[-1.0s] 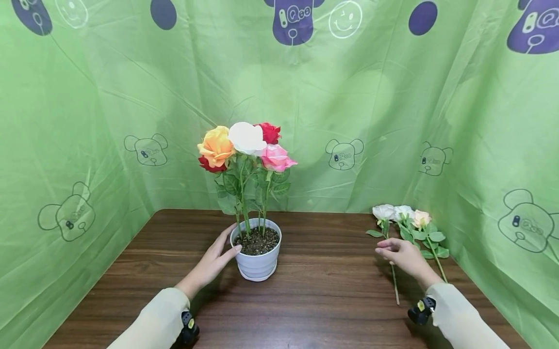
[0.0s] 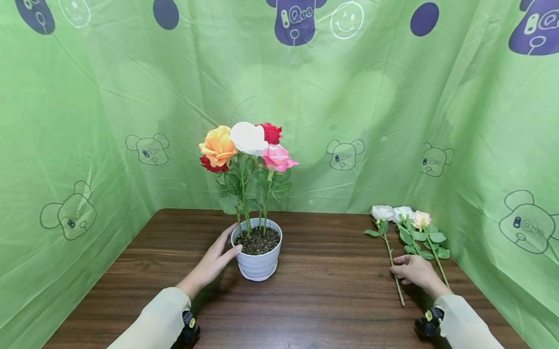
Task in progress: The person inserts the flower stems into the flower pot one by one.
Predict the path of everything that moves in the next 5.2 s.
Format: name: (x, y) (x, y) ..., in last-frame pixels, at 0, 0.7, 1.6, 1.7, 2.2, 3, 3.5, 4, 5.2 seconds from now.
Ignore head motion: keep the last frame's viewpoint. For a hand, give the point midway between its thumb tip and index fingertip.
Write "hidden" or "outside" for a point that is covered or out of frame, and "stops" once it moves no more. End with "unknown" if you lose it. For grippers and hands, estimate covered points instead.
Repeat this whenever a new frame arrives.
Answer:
pale pink-white rose: (387, 239) (386, 236) (381, 207) (378, 205) (363, 189) (331, 168) (306, 149) (272, 142) (243, 169)
right hand: (394, 268) (392, 267) (380, 251) (378, 249) (362, 234) (326, 218) (297, 208) (263, 205) (239, 219)

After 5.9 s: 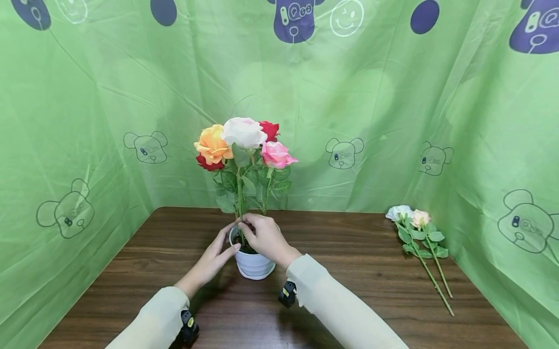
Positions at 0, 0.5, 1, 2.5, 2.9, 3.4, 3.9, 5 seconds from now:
right hand: (236, 225) (235, 228) (239, 231) (238, 236) (237, 236) (234, 235) (241, 232) (277, 229)

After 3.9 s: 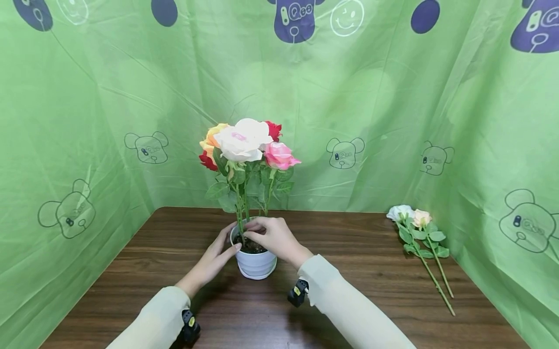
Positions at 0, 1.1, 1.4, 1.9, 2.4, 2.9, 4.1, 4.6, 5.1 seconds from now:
bluish-white rose: (413, 242) (413, 242) (413, 242) (413, 242) (413, 242) (413, 242) (411, 242) (412, 236) (413, 218)
right hand: (242, 232) (278, 229) (300, 229) (358, 236) (413, 250) (430, 262) (426, 273) (426, 267) (424, 256)

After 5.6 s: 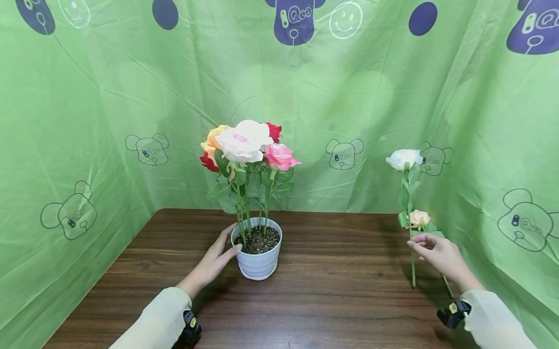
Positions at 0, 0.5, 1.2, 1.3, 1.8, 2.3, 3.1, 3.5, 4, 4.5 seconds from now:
bluish-white rose: (409, 201) (396, 188) (357, 171) (350, 169) (317, 158) (287, 146) (266, 160) (260, 164) (255, 168) (257, 171)
right hand: (411, 244) (397, 234) (353, 222) (346, 221) (312, 214) (279, 207) (260, 211) (257, 214) (255, 217) (255, 221)

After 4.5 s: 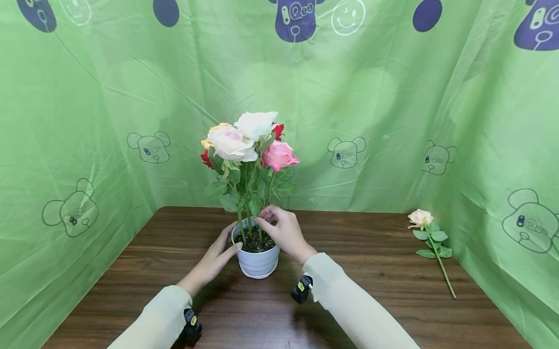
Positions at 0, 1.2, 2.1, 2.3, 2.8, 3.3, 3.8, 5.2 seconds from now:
right hand: (255, 220) (259, 231) (257, 233) (257, 233) (256, 233) (257, 231) (267, 225) (380, 237)

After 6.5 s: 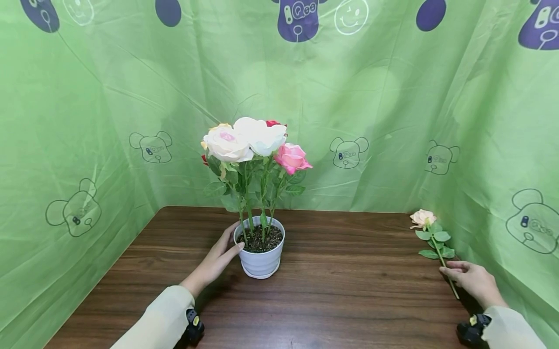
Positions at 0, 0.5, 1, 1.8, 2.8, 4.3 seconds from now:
peach rose: (435, 243) (436, 244) (432, 239) (402, 215) (357, 187) (290, 176)
right hand: (447, 267) (446, 272) (442, 265) (412, 249) (353, 231) (277, 216)

